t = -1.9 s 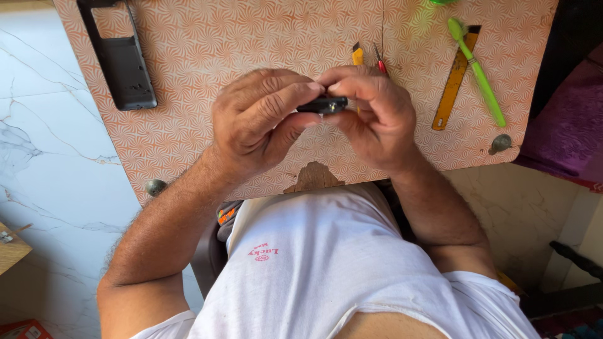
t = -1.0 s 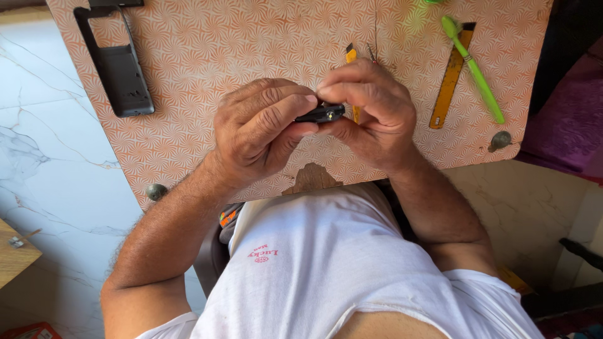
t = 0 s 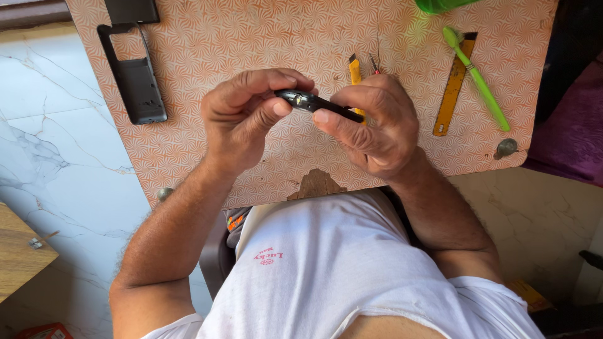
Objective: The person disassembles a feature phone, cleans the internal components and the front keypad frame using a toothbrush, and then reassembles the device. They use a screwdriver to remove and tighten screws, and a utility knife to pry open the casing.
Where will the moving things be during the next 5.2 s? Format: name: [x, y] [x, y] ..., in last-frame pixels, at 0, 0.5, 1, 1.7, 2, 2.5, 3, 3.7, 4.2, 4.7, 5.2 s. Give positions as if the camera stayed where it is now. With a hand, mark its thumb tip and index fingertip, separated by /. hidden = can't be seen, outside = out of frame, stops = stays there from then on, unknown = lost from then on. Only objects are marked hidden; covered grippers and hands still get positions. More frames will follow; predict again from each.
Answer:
black feature phone: [318, 105] [320, 113] [314, 113] [317, 123] [317, 122] [323, 123] [328, 129] [319, 104] [320, 108] [326, 109] [319, 116]
left hand: [287, 111]/[290, 86] [322, 134]/[311, 100] [314, 127]/[306, 100] [318, 134]/[311, 108] [317, 131]/[309, 107] [323, 130]/[316, 109] [325, 136]/[318, 115] [325, 132]/[317, 112] [319, 134]/[313, 107] [321, 143]/[317, 109] [311, 128]/[314, 107]
right hand: [316, 127]/[316, 118] [317, 130]/[331, 99] [315, 135]/[328, 101] [313, 140]/[325, 112] [313, 139]/[324, 111] [318, 138]/[327, 110] [323, 141]/[333, 116] [323, 136]/[334, 111] [325, 138]/[335, 114] [331, 138]/[341, 100] [323, 136]/[339, 113]

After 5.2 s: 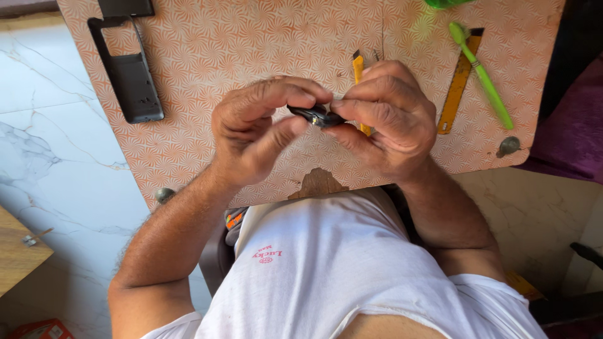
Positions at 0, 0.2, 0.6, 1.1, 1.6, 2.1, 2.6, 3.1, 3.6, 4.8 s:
black feature phone: [318, 115] [318, 121] [320, 125] [332, 135] [338, 132] [325, 111] [285, 101] [291, 105] stops
yellow utility knife: [359, 73] [359, 73] [359, 73] [359, 73] [359, 73] [359, 73] [359, 73] [349, 96] [392, 59] hidden
red precision screwdriver: [372, 65] [372, 65] [372, 65] [372, 65] [372, 65] [372, 65] [372, 65] [372, 65] [360, 103] [185, 165]
left hand: [310, 127]/[313, 106] [318, 139]/[319, 108] [314, 138]/[315, 116] [311, 137]/[319, 90] [309, 120]/[308, 89] [313, 92]/[313, 57] [270, 84]/[267, 48] [281, 88]/[257, 48] [273, 86]/[250, 51] [342, 162]/[328, 160]
right hand: [322, 136]/[339, 112] [315, 137]/[334, 116] [315, 136]/[337, 120] [350, 102]/[327, 93] [342, 96]/[318, 79] [335, 94]/[342, 52] [414, 78]/[426, 55] [351, 117]/[362, 89] [390, 89]/[405, 80] [311, 122]/[305, 92]

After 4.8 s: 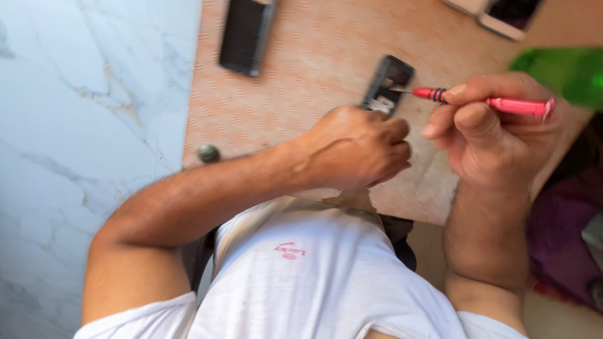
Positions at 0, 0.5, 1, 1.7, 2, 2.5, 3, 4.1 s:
red precision screwdriver: [479, 100] [273, 1] outside outside outside [509, 34] [497, 42] [506, 64]
left hand: [398, 166]/[386, 159] [383, 203]/[378, 189] [383, 206]/[376, 191] [384, 205]/[383, 192] [385, 197]/[391, 181] [391, 70]/[400, 49] [391, 69]/[402, 59] [395, 78]/[392, 74]
right hand: [468, 117]/[461, 90] [299, 18]/outside [260, 1]/outside outside outside [505, 37]/outside [498, 40]/[540, 2] [486, 70]/[551, 41]

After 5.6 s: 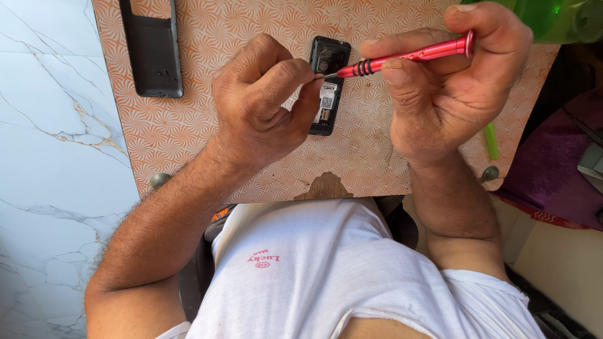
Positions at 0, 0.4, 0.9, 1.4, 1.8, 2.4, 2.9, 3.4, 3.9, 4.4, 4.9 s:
red precision screwdriver: [403, 59] [415, 42] [381, 14] [374, 12] [374, 14] [376, 13] [378, 13] [377, 15] [370, 22] [325, 39] [341, 32]
left hand: [319, 75]/[309, 75] [322, 98]/[308, 66] [323, 111]/[313, 73] stops
right hand: [393, 67]/[461, 22] [416, 45]/[476, 2] [376, 17]/outside [371, 15]/outside [370, 16]/outside [371, 15]/outside [375, 17]/outside [371, 18]/outside [362, 26]/outside [319, 49]/[330, 17] [335, 33]/outside

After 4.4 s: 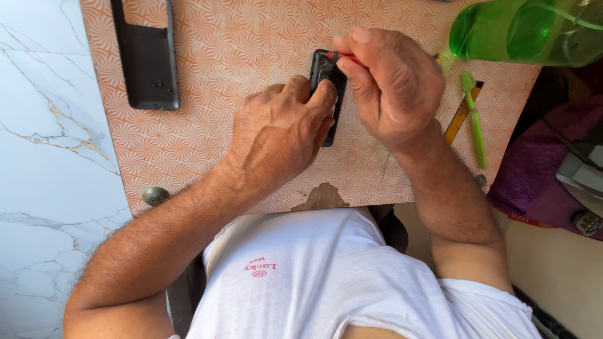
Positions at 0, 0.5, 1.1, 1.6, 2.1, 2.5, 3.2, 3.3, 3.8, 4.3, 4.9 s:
red precision screwdriver: [347, 57] [362, 51] [363, 52] [354, 50] [351, 49] [366, 47] [366, 45] [366, 46] [371, 42] [344, 48] [336, 51]
right hand: [337, 66]/[355, 37] [354, 51]/[372, 9] [349, 60]/[368, 19] [349, 52]/[365, 23] [353, 49]/[363, 22] [351, 53]/[366, 17] [356, 44]/[367, 12] [353, 50]/[366, 20] [352, 43]/[373, 7] [351, 43]/[361, 26] [339, 51]/[350, 31]

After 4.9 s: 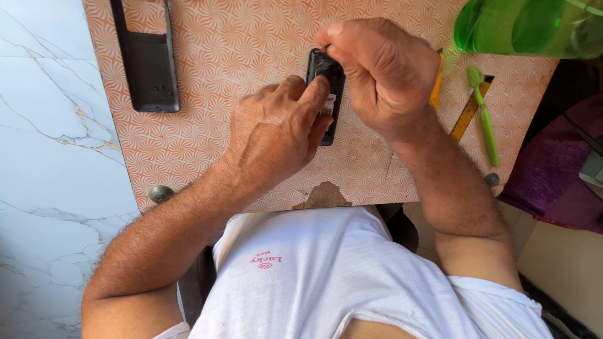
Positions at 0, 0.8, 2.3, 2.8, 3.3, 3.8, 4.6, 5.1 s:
black feature phone: [328, 95] [332, 87] [324, 94] [325, 93] [327, 95] [327, 93] [324, 93] [341, 75]
red precision screwdriver: [326, 48] [339, 22] [352, 28] [332, 47] [336, 48] [336, 50] [345, 35] [306, 11]
left hand: [327, 120]/[321, 86] [331, 113]/[329, 94] [328, 124]/[318, 92] [327, 121]/[318, 94] [330, 122]/[322, 92] [330, 123]/[322, 95] [328, 120]/[318, 94] [332, 106]/[338, 91]
right hand: [330, 48]/[338, 28] [316, 14]/outside [348, 23]/outside [319, 54]/[325, 15] [331, 49]/[326, 17] [321, 56]/[329, 19] [328, 38]/outside [287, 19]/outside

